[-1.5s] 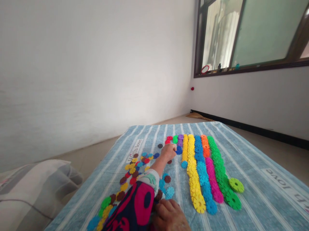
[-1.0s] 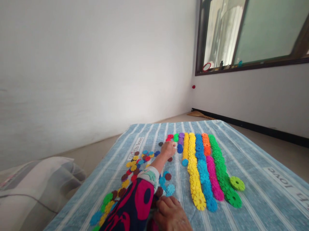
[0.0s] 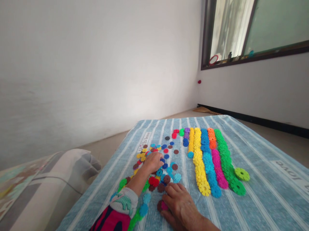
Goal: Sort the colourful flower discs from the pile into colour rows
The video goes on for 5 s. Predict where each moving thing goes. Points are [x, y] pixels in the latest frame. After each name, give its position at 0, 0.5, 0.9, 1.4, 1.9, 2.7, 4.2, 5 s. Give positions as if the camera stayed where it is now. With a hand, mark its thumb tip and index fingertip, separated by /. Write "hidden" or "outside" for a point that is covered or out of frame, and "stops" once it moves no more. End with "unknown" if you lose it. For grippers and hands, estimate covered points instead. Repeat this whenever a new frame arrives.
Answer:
dark blue flower disc: [163, 160] [163, 160] [162, 161] [162, 161] [182, 146] [186, 146] stops
left hand: [161, 163]/[163, 162] [161, 163]/[162, 162] [161, 164]/[162, 161] [159, 163]/[160, 163] [179, 145]/[182, 145] [165, 156]/[168, 157] [182, 145]/[183, 145] [165, 161]/[168, 164]
right hand: [161, 214]/[164, 207] [160, 215]/[164, 207] [161, 214]/[164, 207] [160, 212]/[165, 207] [157, 214]/[162, 203] [160, 213]/[165, 206] [155, 211]/[159, 199] [161, 211]/[165, 207]

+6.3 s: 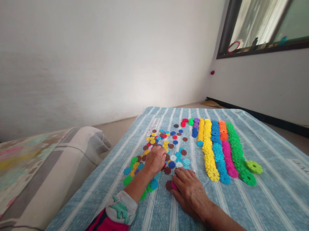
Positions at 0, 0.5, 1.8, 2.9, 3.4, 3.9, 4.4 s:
dark blue flower disc: [172, 165] [172, 165] [171, 165] [194, 133] stops
left hand: [164, 154]/[166, 157] [173, 165]/[169, 166] [169, 165]/[169, 165] [189, 132]/[191, 131] [174, 140]/[176, 143] [153, 150]/[156, 151] [150, 150]/[153, 149]
right hand: [172, 188]/[171, 186] [174, 187]/[173, 183] [173, 187]/[173, 182] [165, 180]/[169, 177] [168, 185]/[171, 180] [172, 186]/[171, 183] [174, 188]/[171, 184]

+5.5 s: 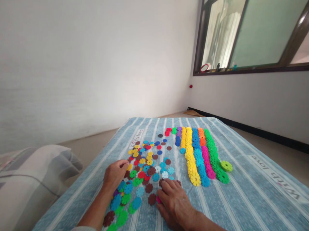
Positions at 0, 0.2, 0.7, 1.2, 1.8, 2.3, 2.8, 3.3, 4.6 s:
left hand: [127, 164]/[129, 164] [127, 164]/[129, 164] [128, 166]/[130, 166] [129, 167]/[131, 169] [142, 169]/[144, 168] [152, 178]/[152, 174] [147, 173]/[148, 170] [146, 172]/[148, 167] [138, 170]/[140, 171]

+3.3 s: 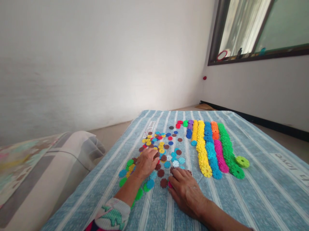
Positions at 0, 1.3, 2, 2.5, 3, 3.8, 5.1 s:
light blue flower disc: hidden [168, 165] [168, 165] [168, 164] [168, 163] [175, 156] [181, 150]
left hand: [157, 158]/[159, 154] [150, 155]/[152, 157] [168, 166]/[167, 167] [168, 166]/[167, 166] [166, 163]/[167, 164] [175, 159]/[174, 159] [178, 150]/[179, 150]
right hand: [170, 188]/[168, 184] [171, 188]/[169, 186] [170, 189]/[170, 187] [169, 190]/[167, 188] [165, 197]/[163, 193] [165, 198]/[164, 196] [160, 196]/[163, 194]

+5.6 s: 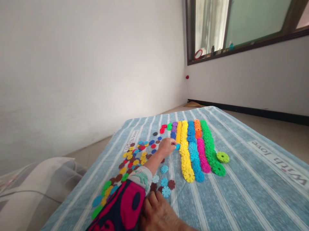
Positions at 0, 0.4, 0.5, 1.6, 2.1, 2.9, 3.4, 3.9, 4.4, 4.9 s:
light blue flower disc: hidden hidden hidden [117, 196] [117, 197] [116, 195] [121, 201] [124, 198] [125, 200] [124, 202]
left hand: [174, 147]/[177, 145] [173, 146]/[176, 145] [171, 146]/[174, 145] [114, 191]/[116, 193] [116, 199]/[120, 196] [115, 199]/[116, 195] [124, 201]/[126, 196] [123, 205]/[125, 196] [123, 204]/[123, 199] [123, 204]/[123, 201]
right hand: [139, 217]/[139, 215] [136, 218]/[137, 216] [137, 218]/[139, 217] [151, 225]/[142, 228] [150, 225]/outside [149, 225]/outside [149, 225]/outside [151, 226]/[145, 230] [150, 226]/[144, 229] [150, 225]/outside

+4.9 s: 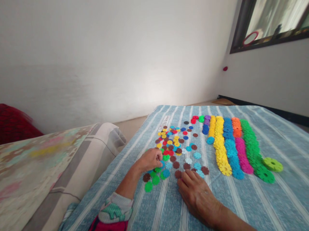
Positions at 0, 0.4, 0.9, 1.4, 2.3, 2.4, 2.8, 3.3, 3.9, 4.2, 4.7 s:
light blue flower disc: [162, 164] [169, 150] [210, 138] [209, 138] [210, 141] stops
light blue flower disc: [166, 173] [166, 173] [166, 173] [166, 173] [166, 173] [166, 173] [166, 173] [166, 173] [168, 173] [169, 174] [148, 159]
left hand: [161, 165]/[160, 163] [168, 151]/[167, 150] [204, 139]/[207, 139] [203, 137]/[206, 136] [196, 135]/[197, 136] [187, 140]/[187, 142] [159, 159]/[160, 162] [160, 169]/[162, 171] [167, 178]/[164, 175] [168, 176]/[165, 175] [150, 159]/[147, 161]
right hand: [183, 188]/[180, 190] [179, 186]/[178, 184] [171, 181]/[174, 181] [170, 180]/[171, 178] [175, 184]/[177, 184] [177, 185]/[177, 183] [181, 186]/[177, 187] [183, 188]/[178, 188] [183, 187]/[178, 188] [183, 187]/[178, 188] [182, 188]/[179, 192]

